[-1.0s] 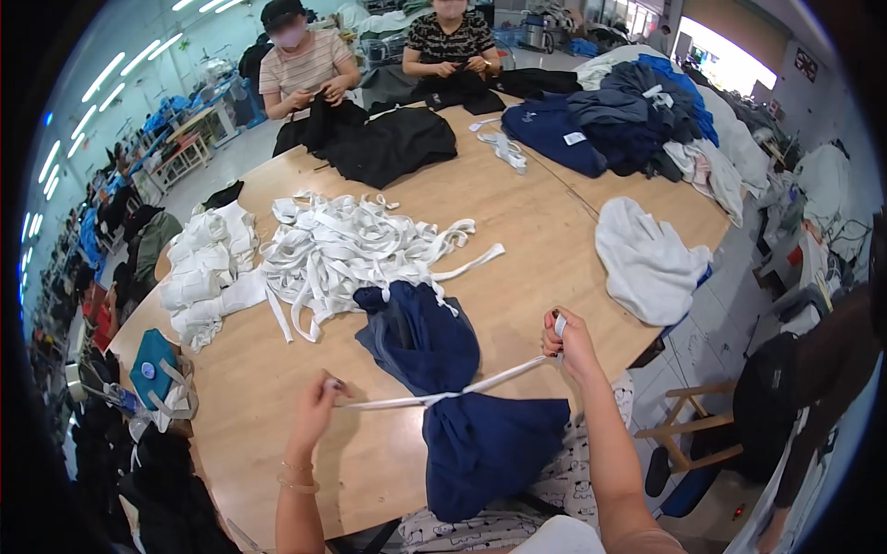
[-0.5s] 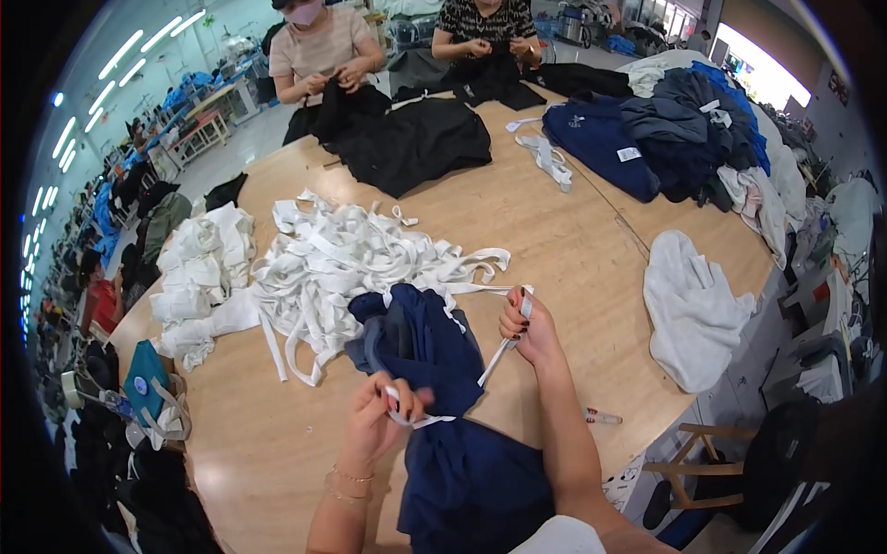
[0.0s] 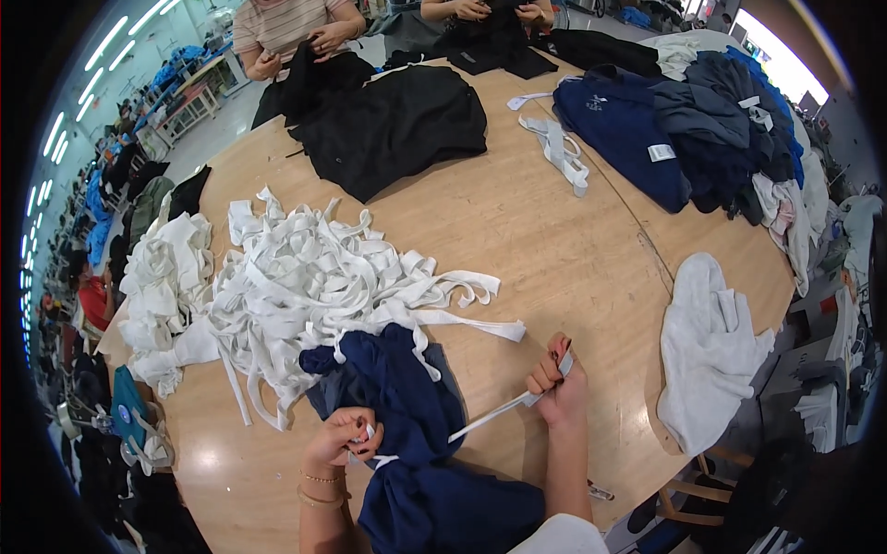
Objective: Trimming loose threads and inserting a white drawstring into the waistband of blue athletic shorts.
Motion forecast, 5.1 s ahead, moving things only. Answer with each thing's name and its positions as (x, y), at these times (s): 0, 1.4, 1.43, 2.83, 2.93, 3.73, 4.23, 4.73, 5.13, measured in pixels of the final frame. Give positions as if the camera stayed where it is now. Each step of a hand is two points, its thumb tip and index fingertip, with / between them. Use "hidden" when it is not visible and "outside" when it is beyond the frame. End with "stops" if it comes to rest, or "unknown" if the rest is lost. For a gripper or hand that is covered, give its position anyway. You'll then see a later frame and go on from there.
bundle of navy blue shorts: (416, 464) (413, 463) (413, 465) outside outside outside outside outside outside
white fabric drawstring strip: (474, 424) (475, 424) (476, 424) (436, 511) (482, 502) (428, 511) (418, 516) (421, 529) (430, 549)
left hand: (359, 422)/(361, 439) (352, 426)/(359, 444) (352, 426)/(358, 443) (392, 521)/(398, 529) (407, 517)/(405, 527) (407, 511)/(405, 522) (407, 528)/(413, 534) (376, 525)/(385, 528) outside
right hand: (569, 337)/(560, 358) (553, 342)/(549, 360) (551, 343)/(548, 360) (491, 454)/(473, 410) (613, 427)/(596, 415) outside/(465, 548) (414, 518)/(410, 519) (437, 519)/(428, 514) (424, 542)/(429, 537)

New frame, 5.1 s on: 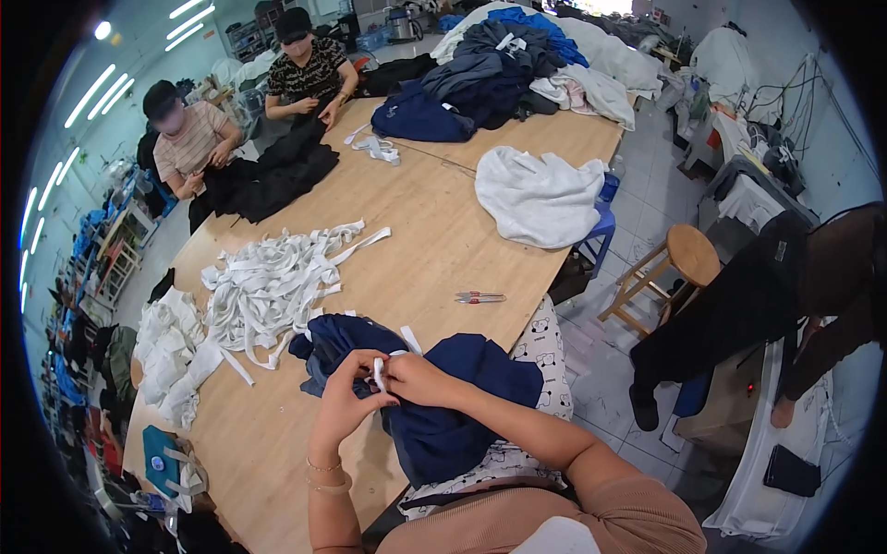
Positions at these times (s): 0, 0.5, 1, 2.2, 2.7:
white fabric drawstring strip: (380, 373) (375, 389) (368, 397) (377, 391) (376, 393)
left hand: (389, 392)/(381, 368) (370, 406)/(363, 398) (301, 486)/(307, 472) (359, 385)/(360, 374) (361, 392)/(358, 390)
right hand: (383, 384)/(386, 381) (378, 383)/(374, 381) (371, 380)/(367, 379) (369, 370)/(374, 367) (386, 366)/(378, 367)

